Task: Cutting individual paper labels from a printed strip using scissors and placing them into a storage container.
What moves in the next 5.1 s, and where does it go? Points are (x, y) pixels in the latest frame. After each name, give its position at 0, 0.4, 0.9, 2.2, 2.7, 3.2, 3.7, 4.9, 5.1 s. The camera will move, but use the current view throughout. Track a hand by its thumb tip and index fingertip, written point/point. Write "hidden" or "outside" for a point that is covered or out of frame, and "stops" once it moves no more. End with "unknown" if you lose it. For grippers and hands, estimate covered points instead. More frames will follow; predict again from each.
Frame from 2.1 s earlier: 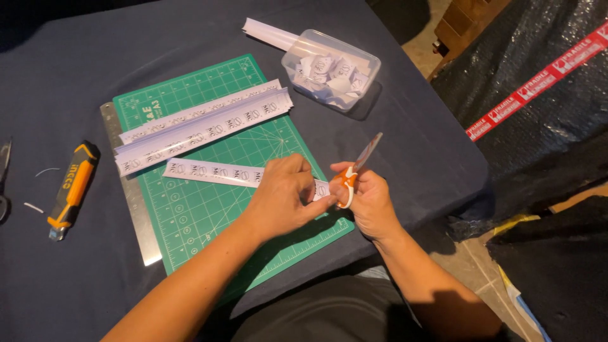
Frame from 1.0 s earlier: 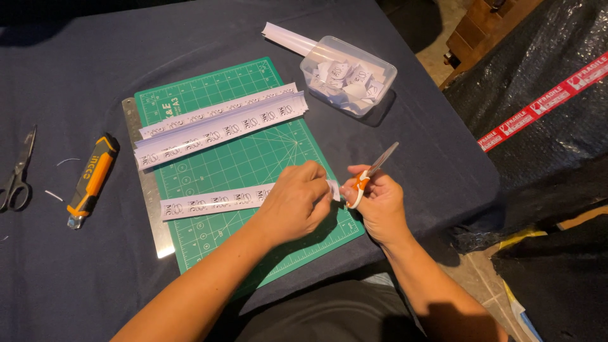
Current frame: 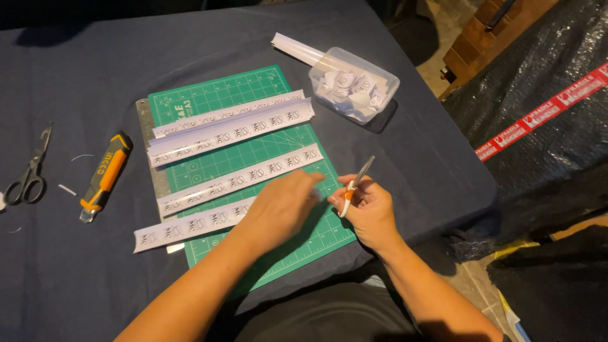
orange and white scissors: (353, 185) (345, 191) (345, 189) (298, 168) (296, 200) stops
printed label strip: (233, 215) (235, 229) (246, 226) (231, 198) (222, 191) (191, 191) (199, 192) (208, 191) (208, 191)
printed label strip: (242, 180) (242, 180) (239, 174) (214, 161) stops
left hand: (315, 198)/(321, 184) (314, 201)/(313, 204) (309, 177)/(308, 172) (282, 189)/(283, 187) (277, 177)/(272, 181) (250, 158)/(245, 170) (260, 167)/(258, 169) (258, 166)/(257, 175) (257, 165)/(257, 176)
right hand: (329, 200)/(339, 180) (323, 204)/(331, 185) (325, 201)/(333, 183) (298, 198)/(301, 183) (286, 202)/(289, 198) (288, 224)/(282, 203) (285, 218)/(280, 198) stops

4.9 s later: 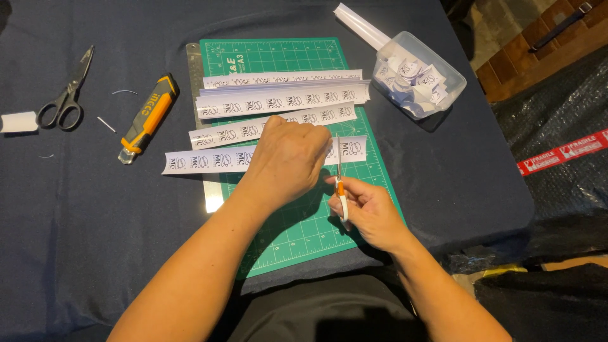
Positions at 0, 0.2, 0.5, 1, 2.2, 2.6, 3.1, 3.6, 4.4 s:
orange and white scissors: (340, 182) (340, 182) (340, 182) (367, 161) (345, 186) (344, 184) (342, 184) (342, 184) (378, 151)
printed label strip: (265, 157) (265, 157) (265, 156) (255, 159) (286, 154) (286, 154) (285, 154) (285, 154) (284, 160)
left hand: (324, 141)/(319, 151) (324, 140)/(318, 151) (326, 140)/(319, 151) (330, 147)/(320, 156) (325, 140)/(318, 152) (325, 140)/(317, 153) (323, 140)/(319, 151) (322, 140)/(317, 151) (334, 151)/(323, 157)
right hand: (331, 202)/(327, 182) (330, 201)/(326, 182) (330, 201)/(326, 184) (345, 173)/(348, 154) (333, 204)/(328, 187) (333, 200)/(329, 183) (333, 202)/(329, 186) (331, 203)/(330, 188) (352, 161)/(363, 144)

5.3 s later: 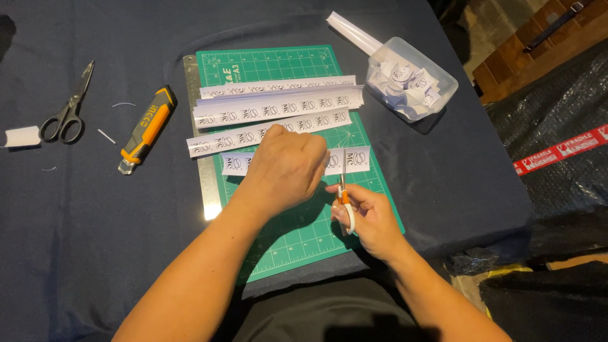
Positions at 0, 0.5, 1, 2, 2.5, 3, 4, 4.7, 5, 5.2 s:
orange and white scissors: (343, 191) (343, 190) (342, 189) (361, 173) (375, 165) (341, 192) (338, 188) (338, 189) (351, 182) (365, 164)
printed label strip: (295, 162) (296, 162) (296, 162) (283, 165) (298, 160) (302, 163) (300, 161) (291, 163) (288, 164) (292, 173)
right hand: (331, 208)/(327, 192) (331, 206)/(328, 190) (331, 205)/(329, 190) (343, 186)/(343, 174) (363, 173)/(358, 167) (328, 208)/(327, 190) (327, 204)/(326, 192) (325, 205)/(325, 194) (335, 190)/(336, 181) (341, 175)/(349, 158)

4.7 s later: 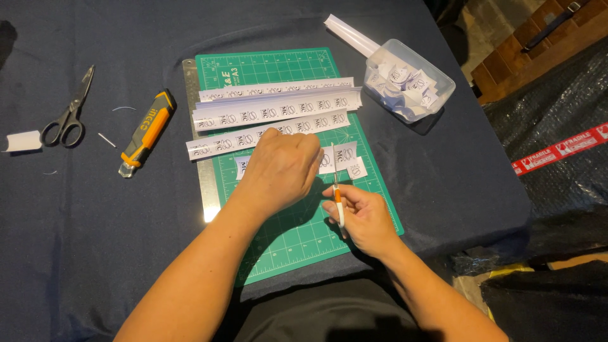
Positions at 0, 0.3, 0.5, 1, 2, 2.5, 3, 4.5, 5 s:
orange and white scissors: (337, 190) (350, 183) (363, 165) (353, 188) (336, 191) stops
printed label strip: (290, 164) (287, 165) (290, 174) (309, 155) (317, 162) (318, 161) (316, 161) (326, 163) (326, 164)
left hand: (319, 151)/(309, 159) (320, 151)/(311, 161) (327, 161)/(317, 166) (311, 146)/(303, 153) (317, 152)/(310, 160) (317, 151)/(310, 160) (316, 151)/(310, 161) (318, 153)/(309, 164) (320, 155)/(311, 165)
right hand: (324, 206)/(324, 195) (334, 191)/(335, 182) (340, 176)/(348, 160) (342, 201)/(335, 189) (326, 210)/(324, 192) stops

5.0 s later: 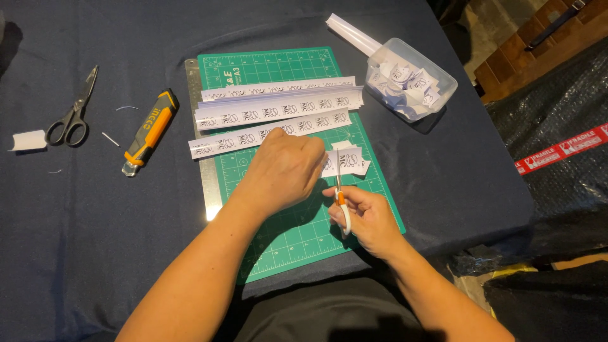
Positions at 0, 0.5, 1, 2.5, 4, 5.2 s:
orange and white scissors: (339, 192) (339, 193) (339, 193) (360, 174) (342, 189) (341, 190)
printed label strip: (328, 162) (327, 162) (327, 163) (323, 168) (341, 156) (339, 156)
left hand: (322, 154)/(313, 164) (322, 153)/(313, 163) (320, 152)/(313, 162) (324, 156)/(316, 164) (326, 151)/(325, 154) (326, 149)/(326, 152)
right hand: (330, 209)/(327, 194) (329, 210)/(327, 194) (329, 210)/(327, 195) (342, 186)/(341, 176) (330, 205)/(327, 187) (328, 207)/(329, 191)

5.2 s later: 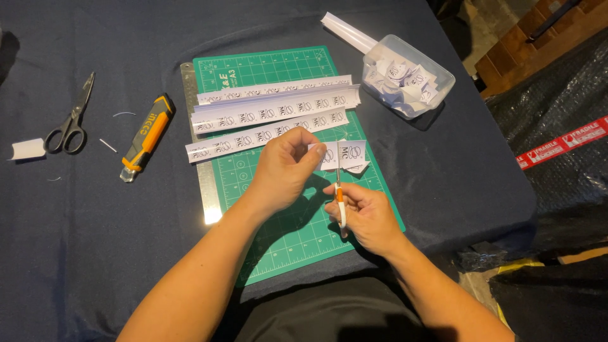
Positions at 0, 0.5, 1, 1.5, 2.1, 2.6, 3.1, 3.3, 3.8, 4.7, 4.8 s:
orange and white scissors: (339, 189) (340, 190) (389, 171) (403, 176) (419, 174) (419, 175) (418, 177) (419, 176) (418, 172) (396, 171) (390, 174)
printed label strip: (267, 135) (267, 135) (267, 135) (267, 135) (267, 135) (267, 135) (267, 135) (267, 136) (267, 137) (266, 173) (267, 173)
small pile of cut paper labels: (355, 167) (355, 167) (355, 167) (379, 166) (378, 151) (410, 117) (434, 73) (425, 79) stops
left hand: (323, 148)/(323, 152) (322, 150)/(322, 154) (328, 157)/(324, 162) (356, 170)/(354, 159) (359, 143)/(342, 141) (407, 114)/(393, 109) (429, 78)/(414, 76) (393, 62)/(378, 63) (299, 127)/(293, 127) (319, 161)/(313, 162) (320, 160)/(315, 161)
right hand: (327, 207)/(328, 190) (326, 207)/(326, 193) (374, 181)/(372, 173) (388, 184)/(387, 176) (405, 179)/(400, 172) (404, 181)/(396, 175) (404, 181)/(395, 175) (405, 182)/(398, 174) (404, 179)/(397, 171) (381, 184)/(388, 163) (375, 189)/(382, 167)

